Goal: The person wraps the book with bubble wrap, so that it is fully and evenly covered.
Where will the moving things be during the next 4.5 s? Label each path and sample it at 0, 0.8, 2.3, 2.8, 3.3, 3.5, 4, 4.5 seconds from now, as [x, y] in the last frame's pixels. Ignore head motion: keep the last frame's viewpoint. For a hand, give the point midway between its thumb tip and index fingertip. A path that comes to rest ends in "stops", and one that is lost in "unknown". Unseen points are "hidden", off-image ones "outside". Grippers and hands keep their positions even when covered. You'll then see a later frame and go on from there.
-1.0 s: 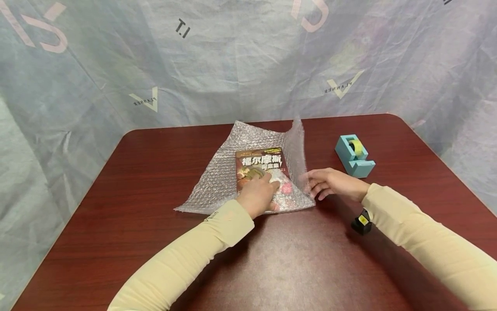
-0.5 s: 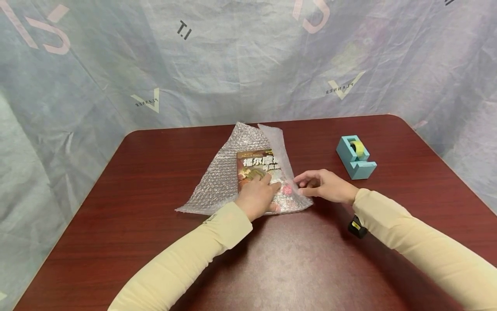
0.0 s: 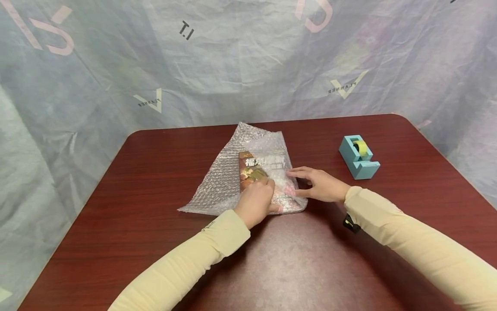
left hand: [278, 201] [279, 200] [276, 195] [244, 185] [203, 186] [195, 195] stops
right hand: [291, 184] [285, 183] [280, 183] stops

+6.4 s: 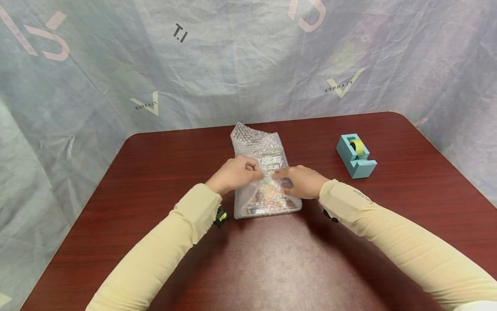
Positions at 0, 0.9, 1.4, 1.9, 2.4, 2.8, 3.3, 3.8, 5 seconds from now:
clear bubble wrap sheet: [262, 174] [264, 173] [264, 173] [265, 174] [265, 175] [268, 181] [270, 184] stops
book with illustrated cover: [265, 181] [265, 181] [265, 181] [265, 181] [265, 182] [269, 188] [271, 191] stops
left hand: [260, 179] [275, 184] [272, 198] [272, 194] [271, 194] [273, 198] stops

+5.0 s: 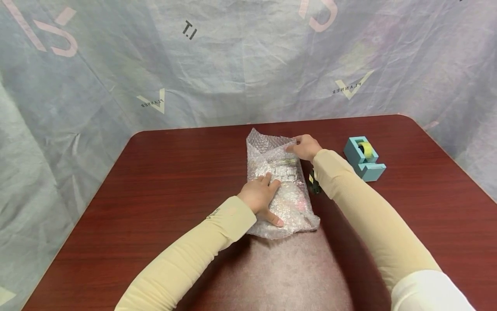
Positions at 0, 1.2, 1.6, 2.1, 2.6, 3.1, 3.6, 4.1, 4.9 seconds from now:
clear bubble wrap sheet: [279, 186] [280, 193] stops
left hand: [281, 203] [281, 204] [281, 204] [281, 203] [281, 203] [279, 199] [272, 200] [274, 200] [275, 189]
right hand: [291, 143] [284, 165] [283, 171] [281, 176] [281, 177] [287, 177] [281, 178] [279, 185] [278, 185]

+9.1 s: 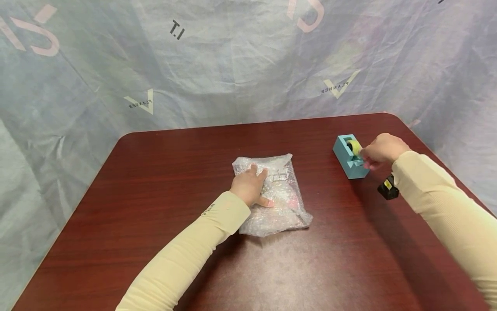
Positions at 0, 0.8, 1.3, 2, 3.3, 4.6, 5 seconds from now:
strip of clear tape: hidden hidden hidden hidden [356, 156] [359, 167] [346, 173]

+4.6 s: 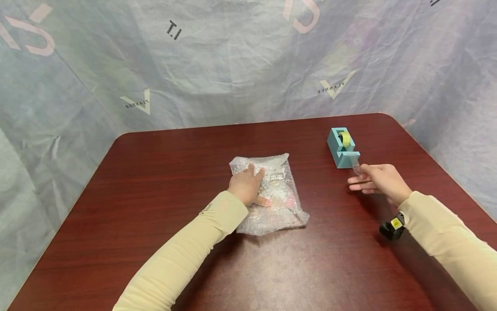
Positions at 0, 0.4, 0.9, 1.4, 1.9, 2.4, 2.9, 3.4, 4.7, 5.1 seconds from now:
strip of clear tape: [356, 165] [343, 172] [326, 168] [301, 165] [267, 160] [269, 173] [269, 177] [269, 178] stops
right hand: [356, 172] [345, 174] [332, 172] [305, 169] [271, 156] [274, 170] [275, 179] [274, 181] [269, 190] [274, 194]

